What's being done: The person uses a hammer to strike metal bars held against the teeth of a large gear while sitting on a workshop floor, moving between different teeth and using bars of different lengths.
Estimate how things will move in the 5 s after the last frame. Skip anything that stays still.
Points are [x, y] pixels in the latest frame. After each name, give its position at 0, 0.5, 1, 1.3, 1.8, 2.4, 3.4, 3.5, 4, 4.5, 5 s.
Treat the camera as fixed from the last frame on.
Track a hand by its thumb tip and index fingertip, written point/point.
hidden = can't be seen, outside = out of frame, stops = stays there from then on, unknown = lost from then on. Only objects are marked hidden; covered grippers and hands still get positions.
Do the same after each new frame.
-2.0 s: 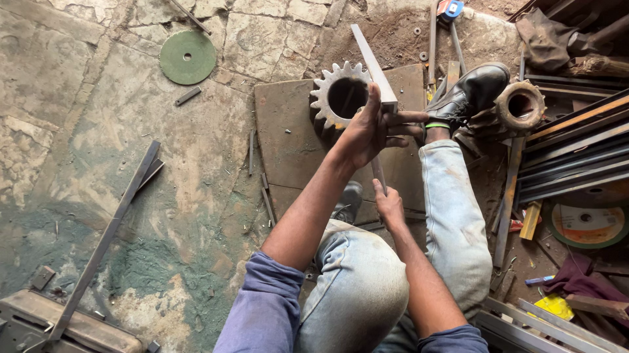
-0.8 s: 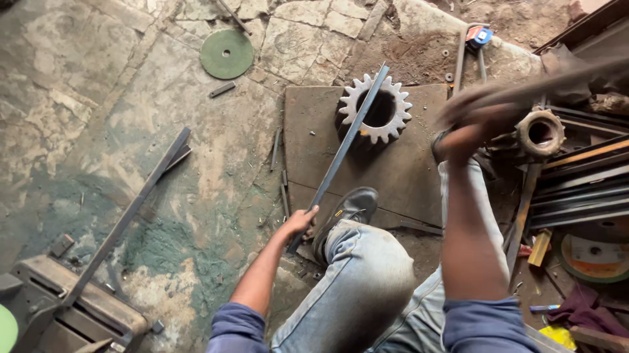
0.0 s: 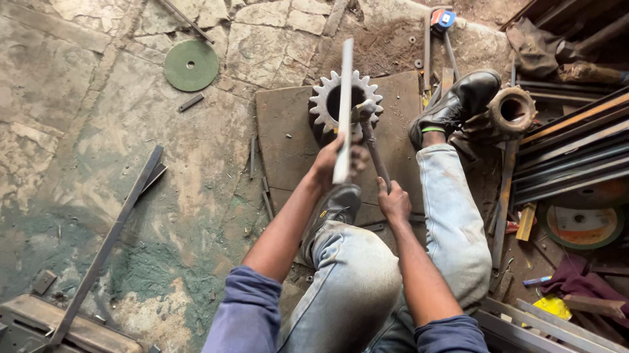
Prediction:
hammer: [374, 152] [379, 167] [379, 170] [384, 162] [518, 75] [371, 145] [396, 165] [397, 180] [399, 193] [394, 197] [400, 192]
steel angle bar: [345, 106] [374, 58] [378, 61] [365, 72] [334, 112] [325, 128] [200, 163] stops
left hand: [342, 135]/[359, 139] [371, 91]/[402, 86] [367, 88]/[415, 116] [351, 98]/[387, 113] [321, 193]/[311, 192] [309, 211]/[302, 202] [321, 249]/[320, 242] [319, 244]/[316, 237] [283, 291]/[283, 281] [281, 285]/[279, 263] [288, 277]/[284, 257]
right hand: [379, 180]/[385, 190] [378, 179]/[382, 190] [376, 181]/[380, 191] [386, 178]/[381, 194] [444, 140]/[429, 126] [378, 181]/[387, 183] [390, 197]/[392, 202] [388, 204]/[392, 208] [383, 212]/[390, 215] [384, 217]/[390, 221] [388, 215]/[386, 205]

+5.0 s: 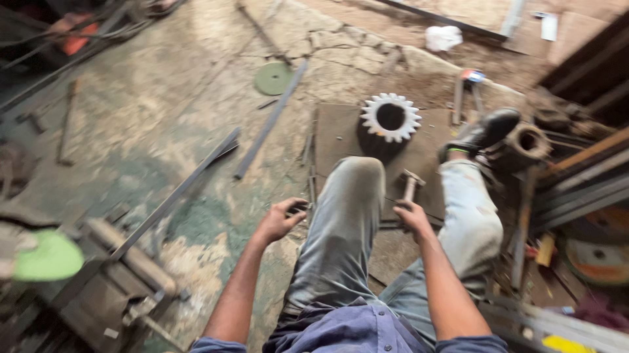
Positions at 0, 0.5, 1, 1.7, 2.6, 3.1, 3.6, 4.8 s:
hammer: [409, 192] [412, 197] [403, 182] [389, 177] [395, 181] [397, 178] stops
steel angle bar: [177, 193] [177, 193] [177, 193] [149, 187] [178, 195] [215, 194] [329, 117] [385, 97]
left hand: [306, 216]/[306, 202] [320, 198]/[322, 190] [304, 202]/[302, 193] [177, 190]/[153, 170] [186, 183]/[181, 180] [224, 190]/[221, 175] [327, 132]/[324, 108] [377, 110]/[384, 117]
right hand: [395, 209]/[395, 203] [400, 198]/[408, 194] [413, 185]/[418, 185] [407, 182]/[410, 180] [408, 188]/[411, 186] [406, 190]/[408, 189] [406, 194]/[410, 189] [408, 195]/[411, 191]

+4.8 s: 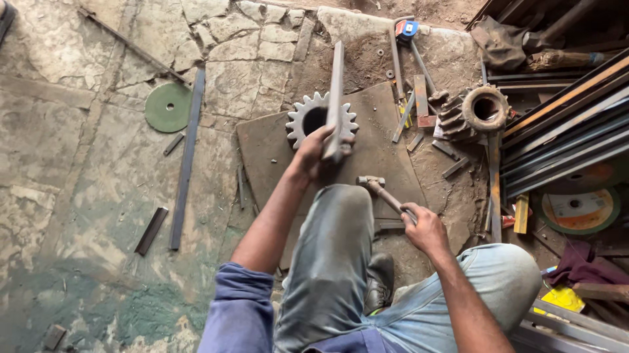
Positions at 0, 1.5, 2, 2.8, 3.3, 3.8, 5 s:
hammer: [388, 198] [383, 210] [380, 215] [435, 85] [474, 49] [368, 135] [371, 184]
steel angle bar: [335, 100] [319, 116] [329, 110] [340, 95] [335, 110] [332, 108] [352, 74]
left hand: [332, 124]/[344, 129] [310, 146]/[321, 145] [294, 180]/[288, 168] [303, 159]/[301, 155] [293, 184]/[289, 175] [297, 179]/[291, 171] [364, 99]/[395, 92]
right hand: [404, 214]/[404, 205] [387, 232]/[392, 212] [380, 219]/[374, 228] [386, 121]/[384, 116] [460, 84]/[437, 87] [370, 167]/[378, 180] [371, 195]/[378, 205]

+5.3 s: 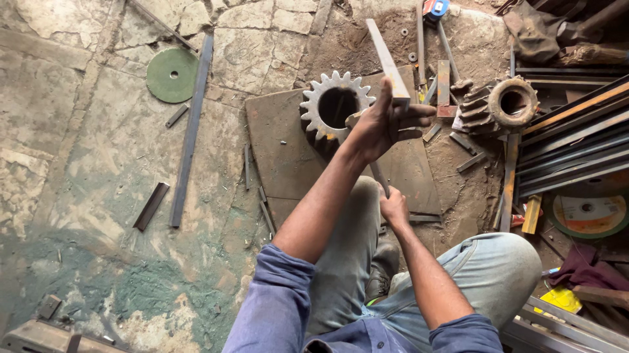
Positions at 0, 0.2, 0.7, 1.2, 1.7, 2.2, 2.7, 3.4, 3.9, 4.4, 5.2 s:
hammer: [378, 173] [377, 173] [526, 87] [374, 146] [379, 166] [383, 164] [391, 132] [372, 117] [376, 148] [388, 177] [383, 164]
steel angle bar: [386, 59] [387, 60] [354, 80] [346, 72] [350, 75] [359, 60] [332, 95] [312, 160] [331, 103] [367, 61] [374, 60]
left hand: [381, 81]/[413, 106] [384, 77]/[403, 110] [328, 151]/[326, 164] [328, 150]/[325, 164] [350, 110]/[378, 114] [360, 91]/[391, 83] [320, 173]/[303, 169] [284, 235]/[285, 229] [329, 142]/[331, 139] [369, 93]/[405, 84] [372, 82]/[398, 106]
right hand: [379, 185]/[383, 194] [379, 182]/[381, 198] [483, 140]/[461, 136] [375, 173]/[379, 177] [384, 190]/[387, 194] [382, 190]/[387, 194] [393, 171]/[387, 185] [373, 141]/[385, 155] [386, 184]/[392, 189] [383, 186]/[391, 193] [382, 189]/[387, 191]

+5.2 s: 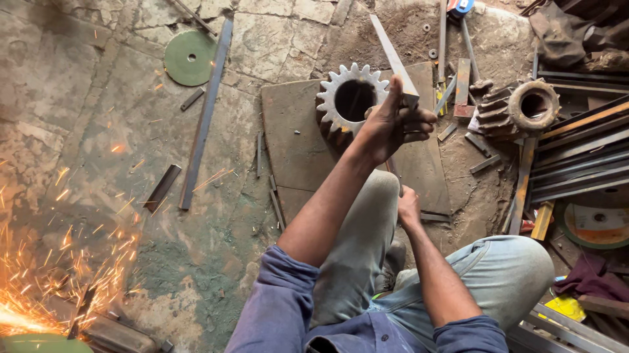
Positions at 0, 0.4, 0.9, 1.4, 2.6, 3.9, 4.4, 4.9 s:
hammer: [391, 165] [425, 125] [563, 71] [392, 138] [389, 171] [390, 111] [381, 147] [388, 160]
steel angle bar: [393, 59] [347, 93] [327, 123] [333, 107] [385, 66] [352, 75] [350, 89] [383, 56]
left hand: [390, 80]/[413, 106] [327, 160]/[322, 163] [275, 186]/[267, 179] [303, 179]/[292, 174] [381, 89]/[423, 102] [333, 160]/[320, 155] [342, 117]/[359, 127] [381, 81]/[415, 79]
right hand: [389, 189]/[393, 192] [427, 168]/[414, 183] [504, 119]/[474, 97] [394, 173]/[402, 185] [383, 192]/[392, 191] [391, 139]/[392, 147] [390, 188]/[395, 184] [387, 189]/[394, 191]

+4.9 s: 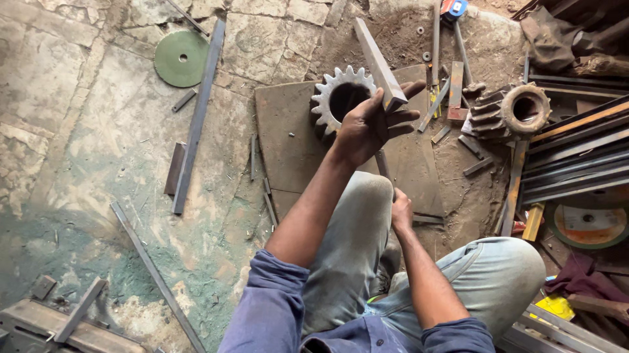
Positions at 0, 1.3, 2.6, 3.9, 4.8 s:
hammer: [382, 165] [528, 115] [372, 147] stops
steel angle bar: [378, 63] [322, 117] [220, 123] [181, 133] [181, 133]
steel angle bar: [157, 277] [157, 277] [157, 277] [100, 330] outside
left hand: [376, 89]/[410, 88] [291, 201]/[281, 181] [214, 194]/[185, 188] [163, 306]/[160, 310] [171, 252]/[170, 249]
right hand: [382, 194]/[388, 195] [488, 143]/[464, 131] [378, 200]/[383, 197] [377, 195]/[382, 190] [377, 198]/[382, 181]

